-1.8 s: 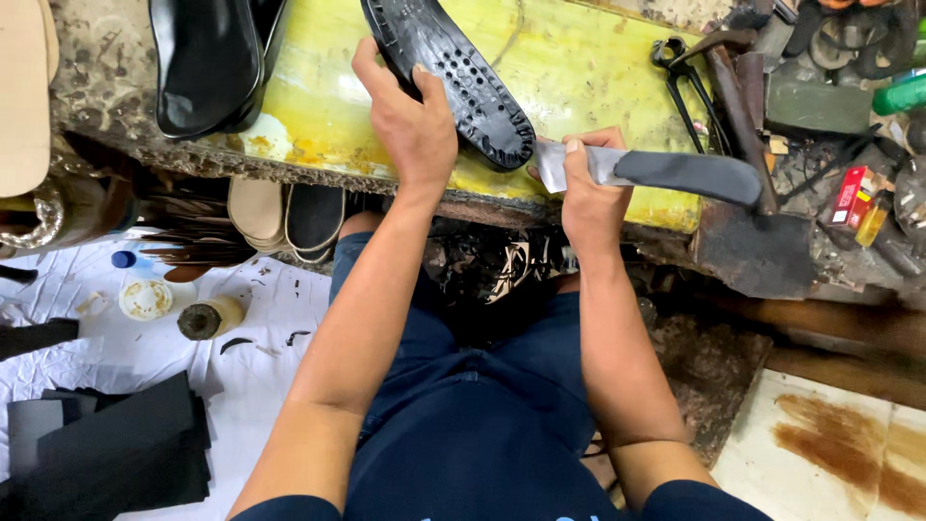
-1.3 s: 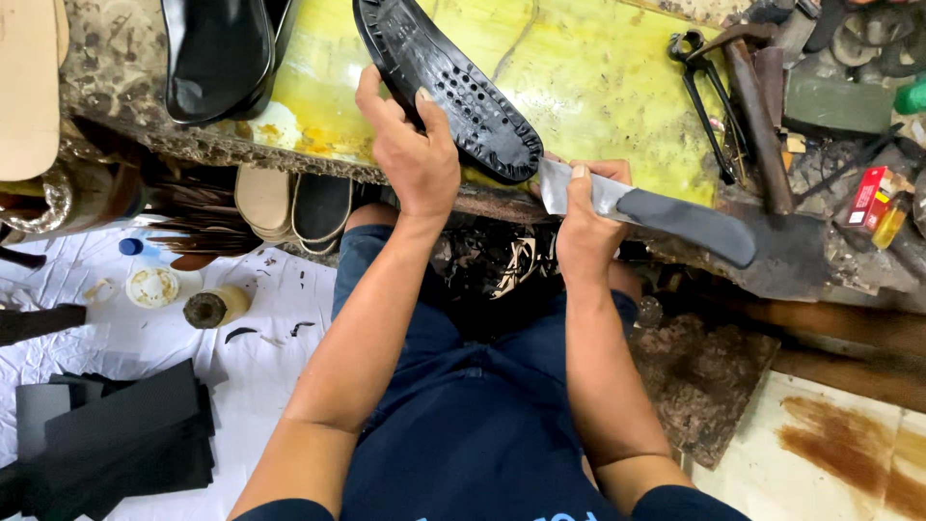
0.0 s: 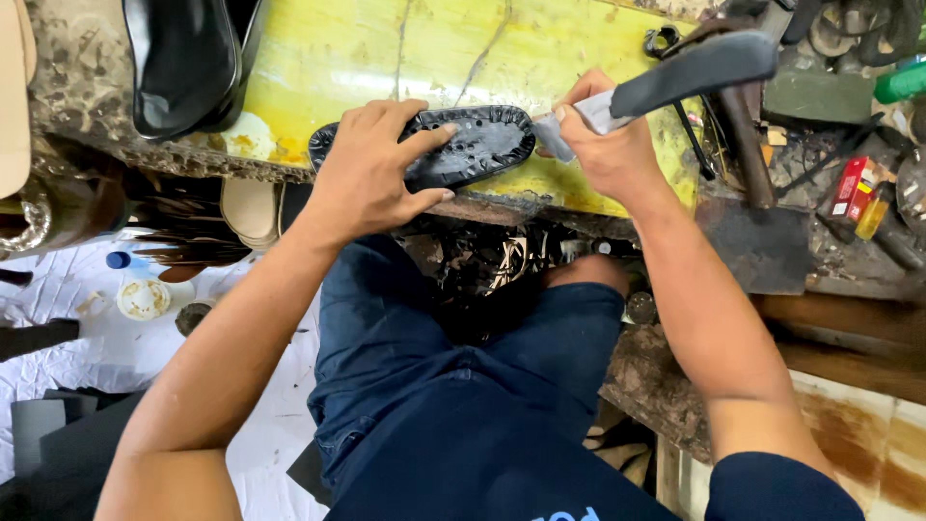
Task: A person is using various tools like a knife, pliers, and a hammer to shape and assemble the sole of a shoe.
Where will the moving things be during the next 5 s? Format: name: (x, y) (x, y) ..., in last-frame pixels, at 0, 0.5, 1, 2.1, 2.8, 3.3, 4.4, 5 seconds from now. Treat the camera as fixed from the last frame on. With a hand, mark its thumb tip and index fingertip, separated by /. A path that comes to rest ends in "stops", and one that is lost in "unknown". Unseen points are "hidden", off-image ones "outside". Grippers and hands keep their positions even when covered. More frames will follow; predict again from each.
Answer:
black perforated shoe sole: (427, 148) (428, 162) (444, 211) (478, 219) (497, 232) (504, 240) (447, 138) (457, 140)
knife with dark handle: (651, 91) (660, 146) (646, 188) (643, 156) (601, 234) (568, 244) (710, 223) (856, 141)
left hand: (447, 196)/(449, 129) (455, 206)/(449, 146) (486, 235)/(452, 180) (460, 237)/(449, 250) (481, 259)/(485, 278) (471, 273)/(479, 250) (616, 292)/(602, 244) (502, 128)/(449, 56)
right hand: (558, 108)/(570, 120) (556, 137)/(552, 141) (566, 152)/(564, 154) (555, 126)/(565, 135) (543, 177)/(542, 180) (536, 198)/(539, 198) (618, 263)/(666, 211) (817, 165)/(840, 146)

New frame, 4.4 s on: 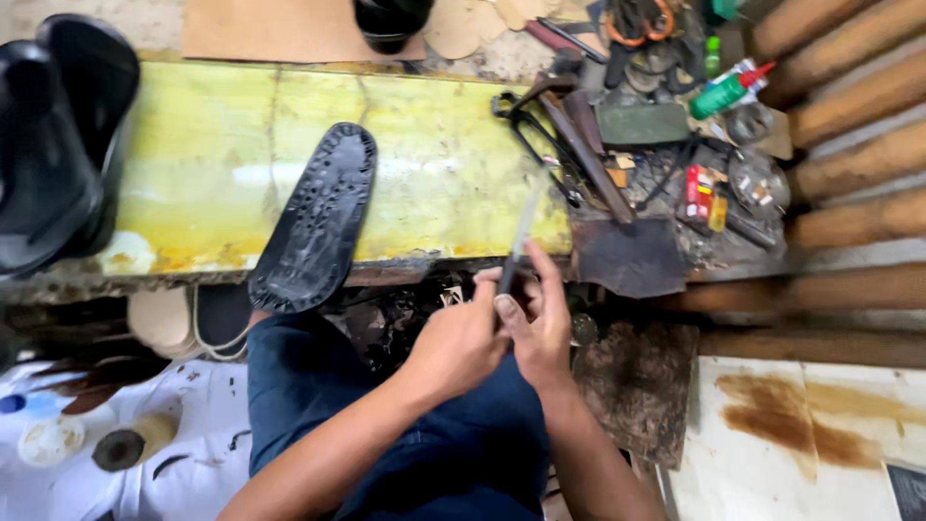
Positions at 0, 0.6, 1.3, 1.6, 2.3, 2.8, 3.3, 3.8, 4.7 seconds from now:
black perforated shoe sole: (315, 217) (333, 215) (304, 418) (277, 397) (299, 362) (319, 369) (299, 377) (286, 353) (197, 402)
knife with dark handle: (517, 253) (666, 157) (612, 211) (612, 211) (612, 211) (612, 211) hidden hidden hidden
black metal pincers: (535, 142) (535, 142) (531, 123) (503, 147) (377, 350) (397, 362) (358, 340) (299, 349) (295, 408)
left hand: (510, 323)/(492, 281) (374, 197)/(313, 144) (280, 388)/(281, 379) (255, 361)/(257, 308) (276, 318)/(307, 276) (307, 343)/(324, 291) (268, 321)/(297, 295) (232, 303)/(249, 310) (190, 386)/(193, 347)
right hand: (498, 297)/(530, 243) (667, 176)/(678, 158) (533, 146)/(546, 136) (497, 157)/(540, 162) (367, 371)/(388, 370) (382, 357)/(396, 387) (344, 345)/(363, 336) (297, 362)/(319, 363) (262, 403)/(275, 443)

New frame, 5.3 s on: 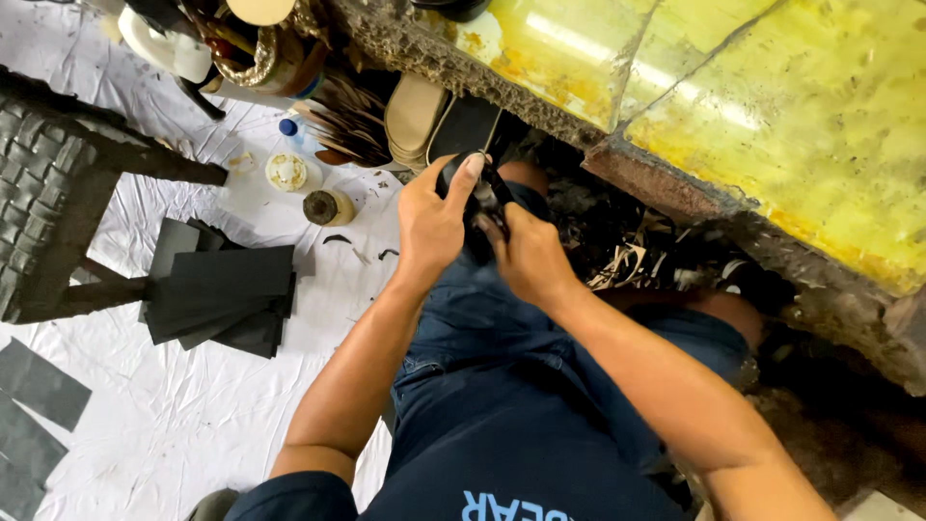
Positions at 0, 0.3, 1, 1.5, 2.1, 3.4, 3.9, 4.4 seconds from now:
black perforated shoe sole: (472, 205) (455, 210) (461, 203) (453, 194) (450, 219) (564, 257) (550, 251) (502, 268)
black metal pincers: (495, 214) (469, 206) (470, 208) (462, 203) (742, 286) (632, 318) (610, 313) (529, 258)
left hand: (474, 158)/(477, 157) (431, 157)/(436, 161) (439, 158)/(443, 168) (442, 150)/(424, 149) (436, 137)/(438, 151) (562, 264)/(574, 238) (565, 256)/(554, 244) (497, 198)/(499, 218)
right hand: (481, 221)/(504, 236) (459, 219)/(486, 237) (480, 227)/(485, 229) (466, 221)/(479, 226) (708, 287)/(706, 309) (605, 292)/(607, 333) (570, 277)/(597, 317) (525, 259)/(548, 270)

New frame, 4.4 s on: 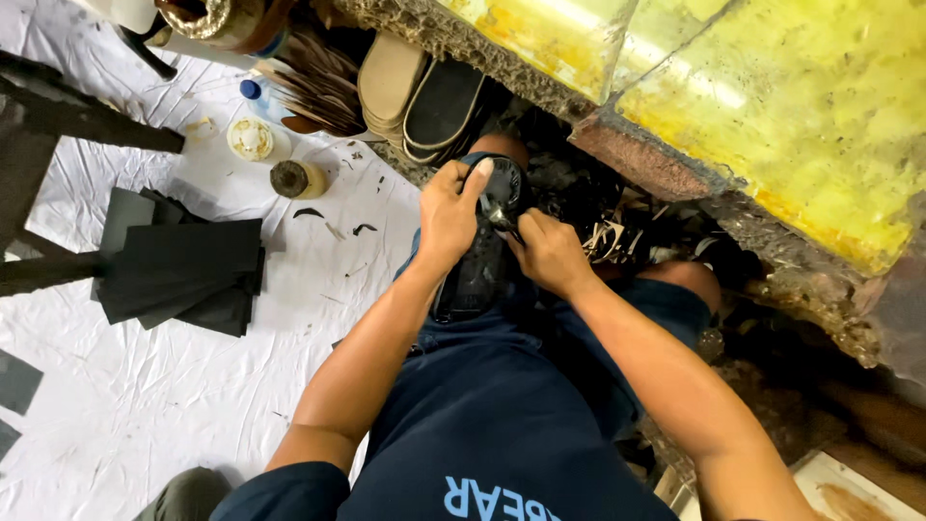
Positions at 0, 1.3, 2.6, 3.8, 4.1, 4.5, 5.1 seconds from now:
black perforated shoe sole: (480, 239) (481, 184) (482, 192) (413, 144) (389, 138) (450, 227) (447, 211)
black metal pincers: (508, 229) (561, 250) (527, 261) (471, 222) (567, 271) (572, 285) (516, 224)
left hand: (475, 164)/(477, 186) (467, 165)/(474, 139) (475, 194)/(479, 158) (351, 107)/(346, 123) (307, 88)/(307, 108) (384, 187)/(386, 179) (403, 183)/(415, 161)
right hand: (504, 230)/(527, 242) (534, 231)/(533, 274) (510, 221)/(509, 276) (462, 238)/(486, 245) (548, 277)/(563, 300) (557, 294)/(566, 317) (491, 249)/(507, 250)

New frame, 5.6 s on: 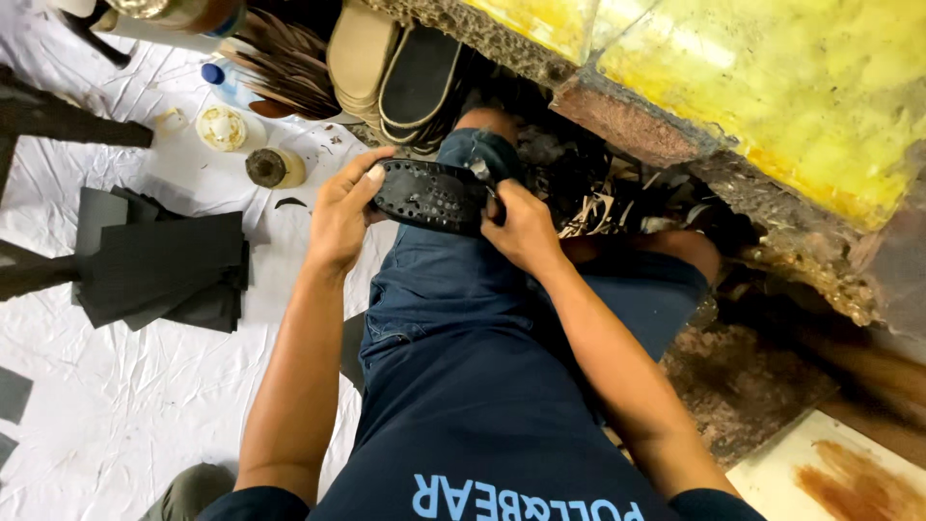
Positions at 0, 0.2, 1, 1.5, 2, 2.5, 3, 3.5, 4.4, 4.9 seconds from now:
black perforated shoe sole: (427, 195) (431, 203) (434, 191) (424, 169) (453, 213) (491, 211) (484, 154) (523, 189) (464, 181) (442, 163)
black metal pincers: (493, 200) (544, 219) (481, 195) (610, 227) (688, 398) (614, 238) (585, 189) (588, 253) (488, 160) (446, 136)
left hand: (377, 171)/(387, 151) (320, 164)/(372, 156) (428, 190)/(426, 146) (342, 168)/(339, 134) (437, 222)/(426, 191) (476, 229)/(473, 198) (479, 152)/(478, 109) (517, 203)/(533, 162) (463, 110)/(482, 110) (401, 77)/(412, 81)
right hand: (486, 214)/(498, 214) (532, 244)/(548, 241) (456, 213)/(471, 208) (579, 244)/(599, 251) (685, 376)/(663, 376) (567, 246)/(580, 256) (553, 188)/(551, 229) (570, 226)/(553, 283) (473, 169)/(496, 182) (450, 159)/(478, 159)

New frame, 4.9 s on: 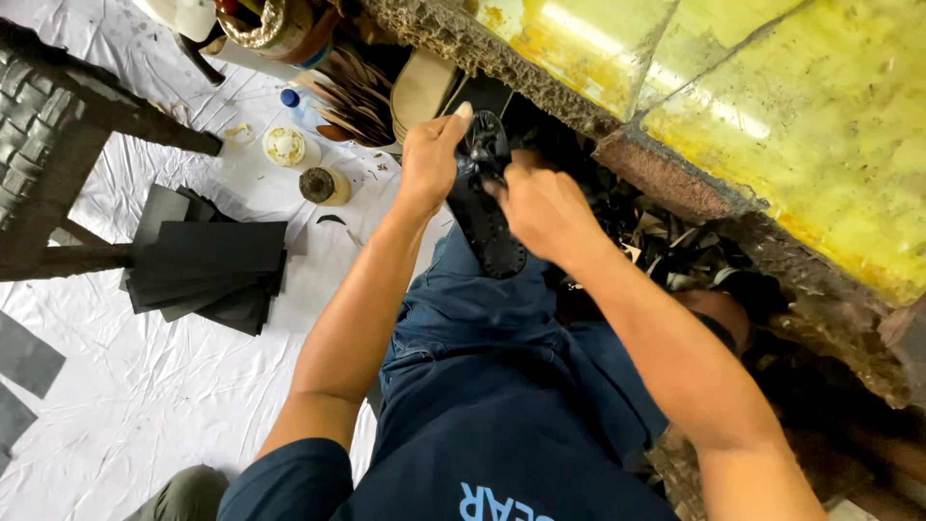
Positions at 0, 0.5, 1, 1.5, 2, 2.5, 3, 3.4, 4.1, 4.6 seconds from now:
black perforated shoe sole: (483, 195) (452, 182) (435, 165) (469, 178) (427, 155) (475, 202) (526, 199) (416, 160) (550, 256) (549, 245)
black metal pincers: (492, 171) (513, 309) (688, 321) (516, 155) (675, 341) (583, 255) (556, 202) (621, 292) (674, 263) outside
left hand: (458, 116)/(466, 120) (390, 143)/(394, 169) (396, 92)/(366, 135) (446, 104)/(461, 106) (420, 118)/(415, 112) (447, 153)/(466, 196) (522, 195)/(519, 229) (346, 119)/(378, 136) (441, 179)/(419, 116) (591, 225)/(584, 183)
right hand: (493, 191)/(518, 194) (516, 324)/(534, 332) (654, 323)/(653, 350) (492, 163)/(506, 181) (640, 340)/(651, 358) (533, 262)/(548, 252) (523, 213)/(532, 220) (600, 293)/(597, 286) (626, 305)/(647, 281) outside

